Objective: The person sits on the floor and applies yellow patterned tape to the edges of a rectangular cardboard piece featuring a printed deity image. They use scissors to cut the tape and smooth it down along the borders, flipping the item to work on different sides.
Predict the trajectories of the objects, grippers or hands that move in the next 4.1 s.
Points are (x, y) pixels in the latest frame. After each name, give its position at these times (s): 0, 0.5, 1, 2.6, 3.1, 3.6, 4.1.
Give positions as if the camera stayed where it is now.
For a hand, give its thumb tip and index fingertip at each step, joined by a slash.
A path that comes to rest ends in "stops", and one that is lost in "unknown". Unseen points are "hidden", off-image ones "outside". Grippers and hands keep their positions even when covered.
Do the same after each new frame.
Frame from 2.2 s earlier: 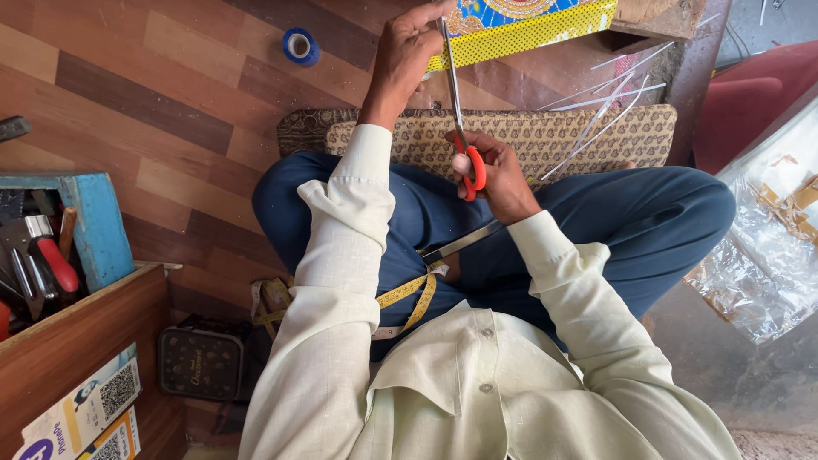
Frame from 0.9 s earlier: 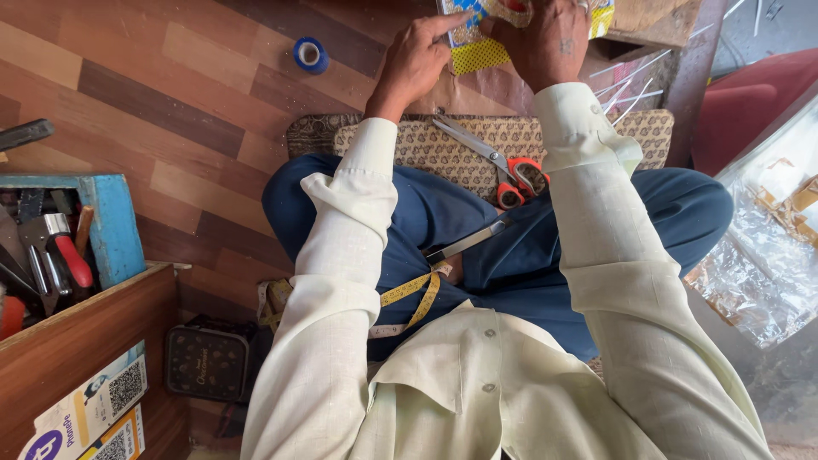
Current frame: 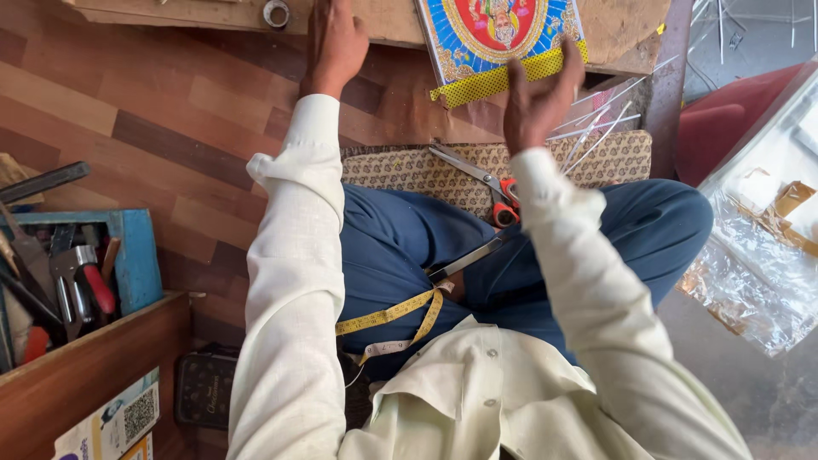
cardboard with printed deity image: (501, 32) outside (551, 59) (501, 112) (496, 117) (498, 113) (500, 108)
yellow tape roll: hidden (345, 23) (348, 49) hidden hidden hidden hidden
left hand: (356, 14)/outside (360, 20)/outside (556, 18)/outside (436, 58)/(430, 79) (443, 58)/(429, 80) unknown
right hand: (505, 62)/(557, 39) (471, 67)/(481, 62) (663, 120)/(677, 90) (610, 57)/(610, 68) (513, 87)/(536, 48) unknown

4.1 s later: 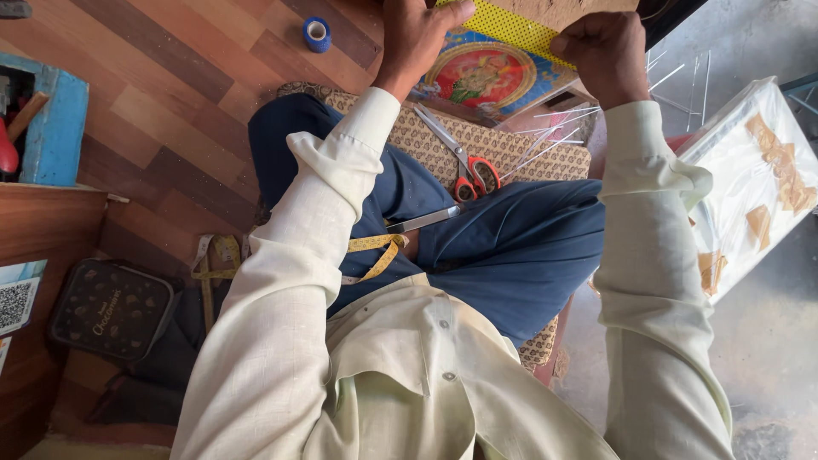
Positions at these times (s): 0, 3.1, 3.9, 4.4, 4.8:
metal utility knife: (424, 220) (506, 160) (533, 99) (533, 97) (538, 87)
left hand: outside (451, 7)/(448, 7) (466, 14)/(462, 12) stops
right hand: (563, 47)/(565, 37) (533, 160)/(517, 155) (524, 126)/(543, 95) (524, 122)/(544, 93) (529, 113)/(548, 81)

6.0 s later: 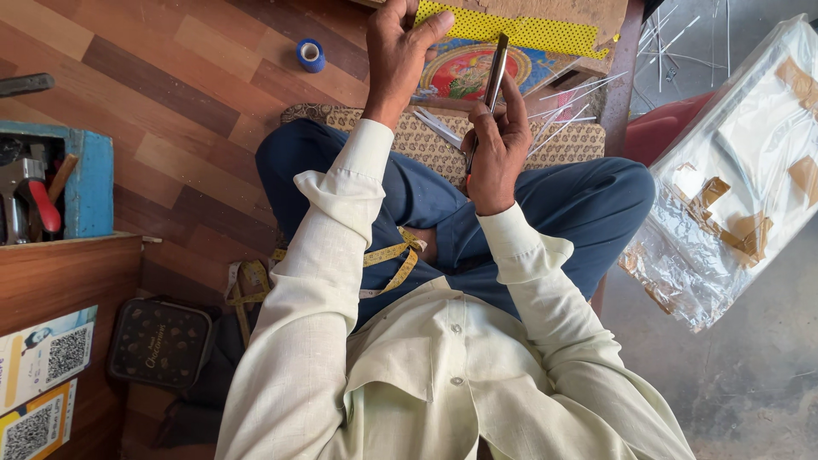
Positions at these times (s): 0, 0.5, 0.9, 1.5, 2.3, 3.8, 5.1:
cardboard with printed deity image: (476, 66) (480, 67) (479, 68) (473, 70) (459, 74) (487, 78) (493, 76)
metal utility knife: (492, 83) (513, 88) (452, 196) stops
left hand: (443, 15)/(432, 28) (447, 16)/(435, 30) (445, 19)/(431, 32) (445, 9)/(416, 45) (441, 12)/(433, 26) (532, 30)/(507, 22) (477, 42)/(485, 37)
right hand: (480, 107)/(502, 71) (494, 126)/(508, 101) (478, 110)/(513, 66) (485, 26)/(498, 26) (468, 47)/(462, 35) (567, 36)/(572, 48) (495, 55)/(503, 42)

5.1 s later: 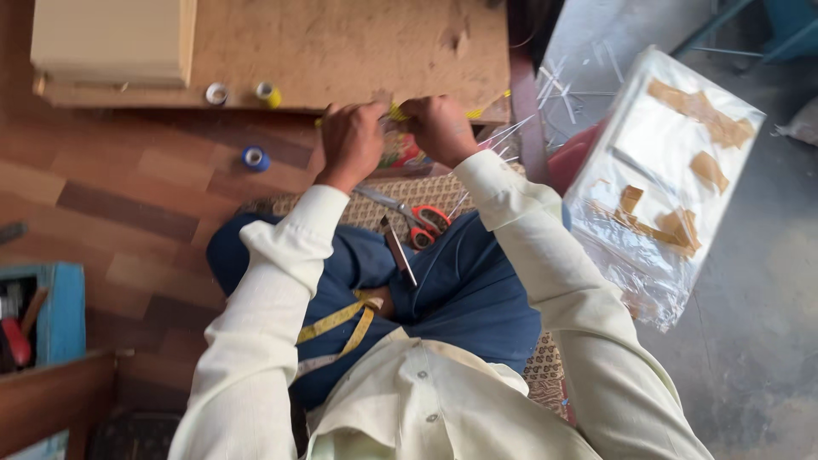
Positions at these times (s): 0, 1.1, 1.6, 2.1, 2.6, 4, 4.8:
left hand: (378, 120)/(384, 115) (391, 110)/(388, 97) (388, 115)/(394, 99) (382, 115)/(395, 102) (382, 111)/(395, 104) (379, 85)/(381, 84) (405, 118)/(399, 99)
right hand: (400, 126)/(404, 115) (372, 177)/(390, 171) (362, 181)/(374, 163) (366, 186)/(381, 169) (365, 195)/(380, 174) (404, 131)/(397, 115) (488, 149)/(491, 141)

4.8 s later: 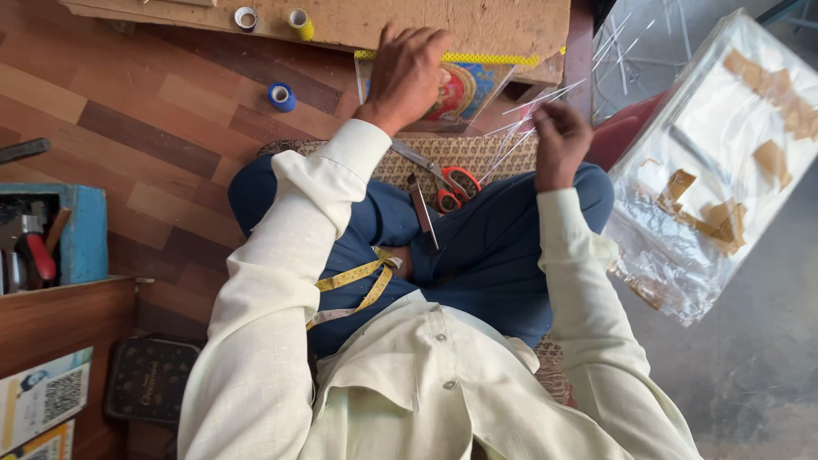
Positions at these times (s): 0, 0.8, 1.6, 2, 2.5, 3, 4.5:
cardboard with printed deity image: (445, 89) hidden (377, 76) (342, 72) (304, 45) (324, 31) (373, 31)
orange-handled scissors: (435, 171) (435, 171) (435, 171) (436, 174) (442, 182) (438, 167) (457, 161)
right hand: (536, 111)/(540, 102) (468, 117)/(435, 128) (499, 93)/(490, 105) (447, 188)/(454, 173) (450, 213)/(421, 195) (426, 224)/(413, 175) (421, 205)/(433, 173)

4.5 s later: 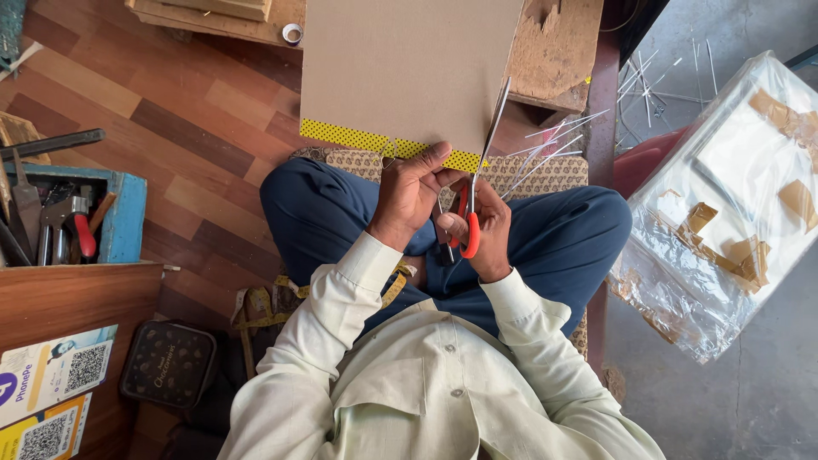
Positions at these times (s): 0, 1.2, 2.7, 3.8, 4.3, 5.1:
cardboard with printed deity image: (409, 54) (444, 54) (463, 84) (434, 107) (403, 88) (433, 23)
orange-handled scissors: (478, 176) (490, 176) (541, 139) (539, 148) (442, 237) (439, 238)
left hand: (438, 147)/(446, 146) (447, 168)/(449, 165) (439, 205)/(446, 199) (418, 209)/(423, 203) (400, 174)/(405, 166) (467, 150)/(462, 132)
right hand: (440, 217)/(453, 188) (451, 194)/(465, 173) (495, 154)/(509, 134) (501, 164)/(509, 160) (444, 264)/(453, 241) (455, 154)/(472, 116)

